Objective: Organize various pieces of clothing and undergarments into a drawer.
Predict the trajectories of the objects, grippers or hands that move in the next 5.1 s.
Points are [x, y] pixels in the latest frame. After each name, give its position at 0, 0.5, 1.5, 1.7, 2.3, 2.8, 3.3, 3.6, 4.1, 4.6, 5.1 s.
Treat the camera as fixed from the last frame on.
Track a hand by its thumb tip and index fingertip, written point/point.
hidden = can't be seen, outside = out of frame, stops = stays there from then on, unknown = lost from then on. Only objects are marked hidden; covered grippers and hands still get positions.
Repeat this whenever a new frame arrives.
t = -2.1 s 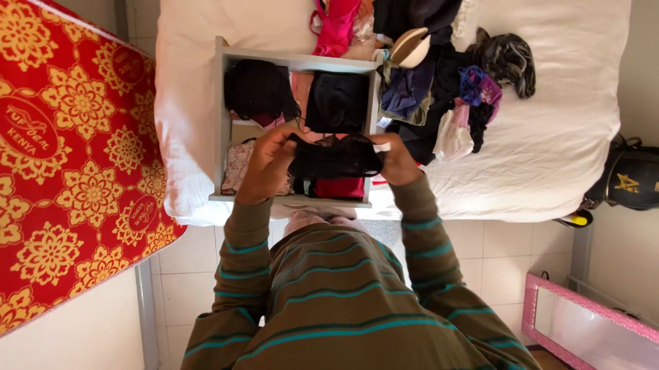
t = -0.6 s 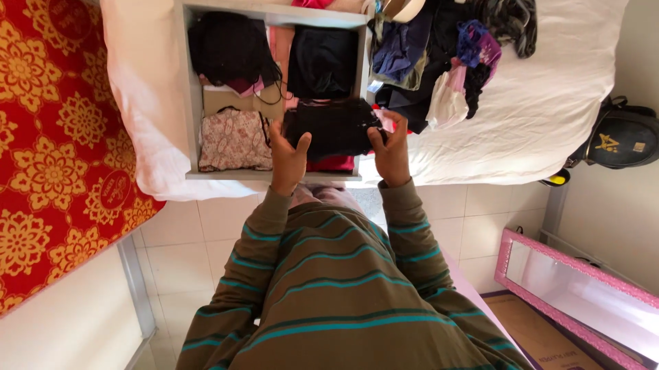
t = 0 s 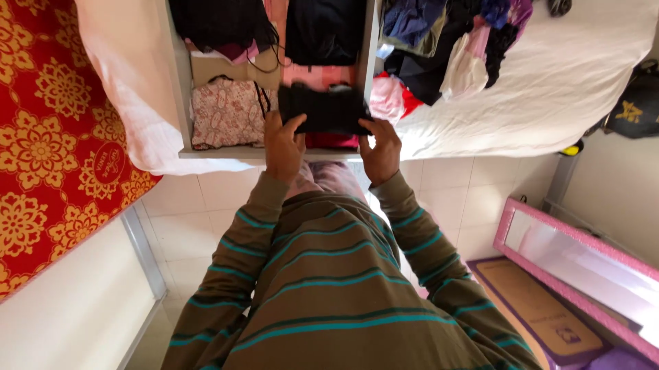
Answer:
black underwear: [323, 109] [323, 119] [326, 112] [327, 111] [329, 101] [323, 106] [321, 128] stops
white underwear: [464, 67] [464, 67] [464, 67] [464, 67] [464, 67] [464, 67] [461, 67] [497, 61] [432, 137] [430, 119] [441, 145]
left hand: [301, 137]/[304, 118] [310, 149]/[315, 137] [305, 127]/[305, 115] [304, 128]/[304, 117] [323, 127]/[330, 105] [322, 136]/[321, 130] [311, 133]/[311, 127] [387, 123]/[387, 92] [399, 115]/[393, 101] [364, 125]/[362, 112] [345, 175]/[354, 160]
right hand: [364, 135]/[362, 119] [353, 155]/[353, 142] [348, 115]/[346, 106] [353, 124]/[351, 115] [340, 127]/[335, 109] [331, 126]/[327, 112] [446, 87]/[451, 82] [491, 92]/[494, 87] [471, 118]/[469, 113] [489, 108]/[480, 109] [537, 93]/[521, 94]

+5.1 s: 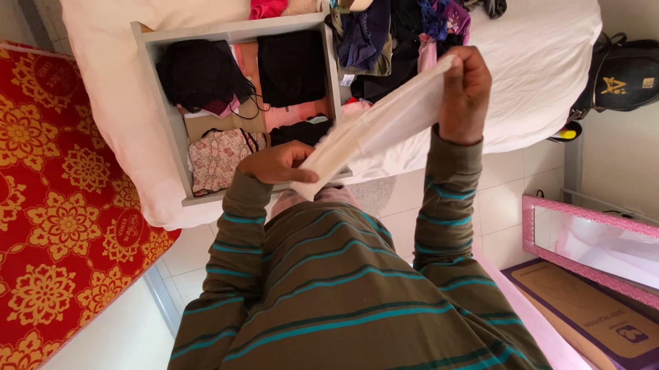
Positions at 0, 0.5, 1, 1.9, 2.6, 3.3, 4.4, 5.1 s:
white underwear: [379, 123] [379, 128] [358, 115] [272, 168] [323, 159] [298, 132] [306, 101] [297, 155]
left hand: [315, 178]/[325, 165] [310, 137]/[314, 123] [345, 136]/[339, 117] [250, 170]/[250, 167] [284, 171]/[260, 173] [209, 122]/[196, 138] [320, 131]/[308, 127] [289, 144]/[284, 125]
right hand: [451, 59]/[441, 64] [472, 76]/[459, 82] [392, 118]/[387, 111] [310, 156]/[303, 143] [410, 137]/[407, 122] [434, 107]/[441, 96] [329, 142]/[311, 133] [324, 163]/[321, 136]

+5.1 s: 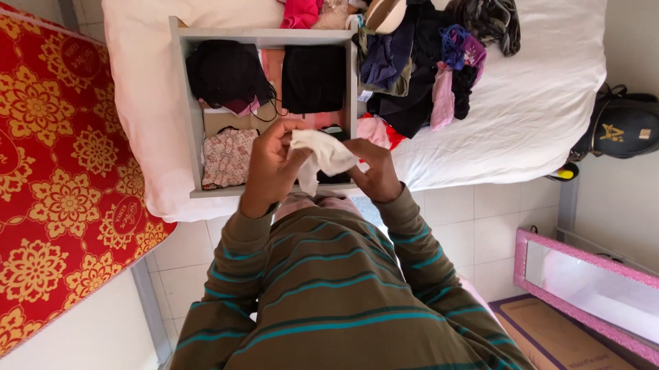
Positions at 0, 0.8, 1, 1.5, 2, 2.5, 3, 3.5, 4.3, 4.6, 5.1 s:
white underwear: [322, 155] [325, 143] [320, 142] [309, 138] [321, 160] [319, 154] [321, 149] [331, 169] stops
light pink underwear: [442, 97] [442, 97] [442, 97] [442, 97] [442, 97] [442, 97] [442, 97] [442, 97] [427, 127] [418, 145] [398, 146]
left hand: [311, 146]/[309, 129] [306, 153]/[312, 151] [301, 155]/[305, 149] [296, 156]/[301, 142] [302, 192]/[309, 178] [318, 179]/[321, 171] [322, 184]/[322, 165] [301, 183]/[299, 177] [413, 142]/[430, 90] [407, 148]/[412, 128] [365, 133]/[364, 123]
right hand: [339, 170]/[340, 144] [355, 149]/[349, 149] [351, 149]/[347, 143] [343, 162]/[340, 144] [343, 191]/[344, 170] [335, 162]/[337, 148] [326, 160]/[328, 145] [404, 127]/[431, 123] [453, 127]/[460, 104] [458, 139]/[461, 122] [430, 164]/[438, 151]

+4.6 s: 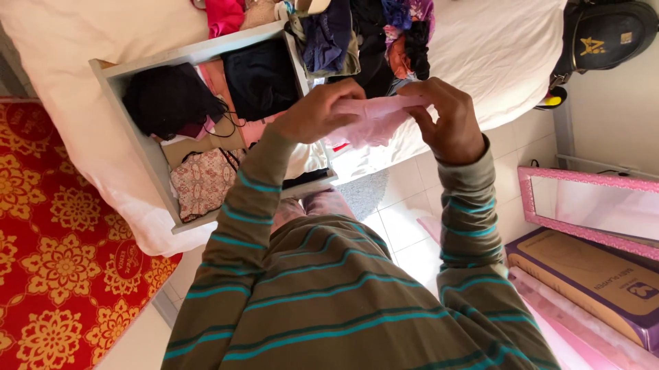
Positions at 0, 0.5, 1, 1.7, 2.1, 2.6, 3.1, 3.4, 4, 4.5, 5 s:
light pink underwear: [373, 118] [350, 126] [356, 129] [309, 128] [303, 139] [290, 130] [287, 150] [270, 192] [273, 145] [284, 167] [295, 158]
left hand: [361, 125]/[362, 102] [309, 125]/[305, 114] [326, 138]/[318, 131] [224, 155]/[215, 148] [201, 190]/[186, 191] [237, 147]/[237, 149] [263, 164]/[245, 166] [238, 203]/[225, 179] [255, 161]/[246, 160] [270, 185]/[267, 175] [285, 186]/[285, 174]
right hand: [406, 105]/[403, 86] [385, 139]/[389, 123] [392, 131]/[405, 119] [401, 100]/[397, 103] [424, 99]/[419, 101] [367, 106]/[356, 109] [314, 155]/[318, 120] [318, 180]/[312, 173] [306, 153]/[304, 151] [313, 169]/[309, 155] [325, 172]/[321, 166]

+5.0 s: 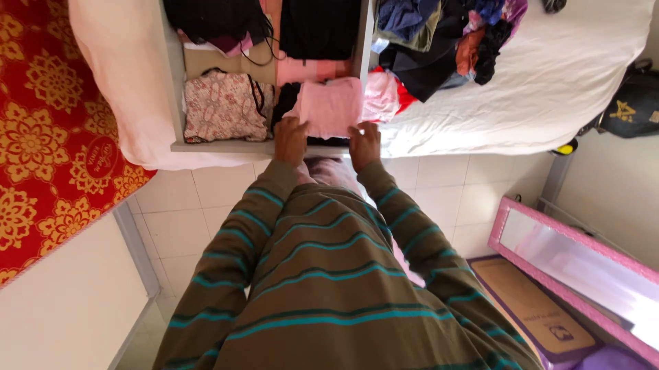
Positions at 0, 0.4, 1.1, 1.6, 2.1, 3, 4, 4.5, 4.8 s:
light pink underwear: [327, 108] [326, 118] [326, 102] [311, 130] stops
black folded garment: [425, 68] [425, 68] [425, 68] [422, 67] [514, 50] [491, 126] [426, 178] [376, 149] [375, 125]
left hand: [305, 134]/[309, 121] [303, 146]/[305, 136] [314, 127]/[322, 103] [282, 134]/[282, 123] [283, 143]/[278, 137] [406, 89]/[411, 69] [385, 132]/[388, 90] [323, 128]/[320, 66] [352, 125]/[350, 80]
right hand: [353, 134]/[350, 126] [347, 146]/[345, 133] [320, 118]/[329, 89] [420, 83]/[435, 94] [530, 59]/[524, 67] [477, 110]/[454, 85] [379, 134]/[392, 91] [407, 101]/[402, 97] [413, 82]/[408, 77]

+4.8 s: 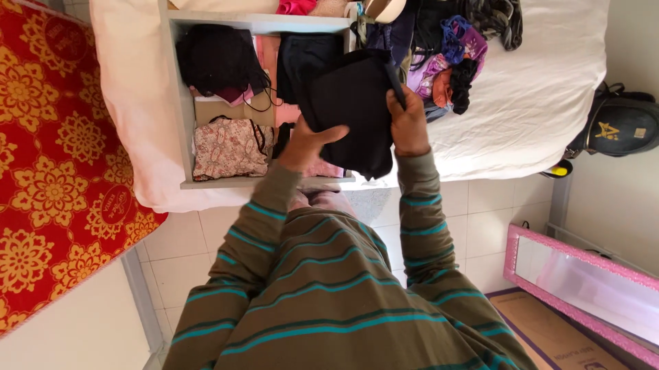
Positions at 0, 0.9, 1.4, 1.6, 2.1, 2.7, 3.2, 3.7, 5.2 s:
black folded garment: [350, 113] [288, 146] [293, 72] [294, 63] [296, 60] [303, 65] stops
orange underwear: [442, 87] [442, 87] [442, 87] [442, 87] [442, 87] [430, 77] [411, 88] [353, 105] [317, 194]
left hand: [339, 130]/[336, 98] [281, 164]/[278, 155] [281, 101]/[275, 98] [291, 109]/[290, 111] [293, 102]/[290, 68] [254, 151]/[253, 147] [392, 94]/[393, 47] [318, 114]/[310, 96] [292, 188]/[298, 184]
right hand: [389, 95]/[385, 92] [312, 166]/[311, 153] [316, 87]/[324, 72] [315, 72]/[325, 45] [297, 94]/[299, 66] [435, 83]/[436, 79] [417, 86]/[430, 82] [414, 123]/[420, 107] [328, 183]/[325, 182]

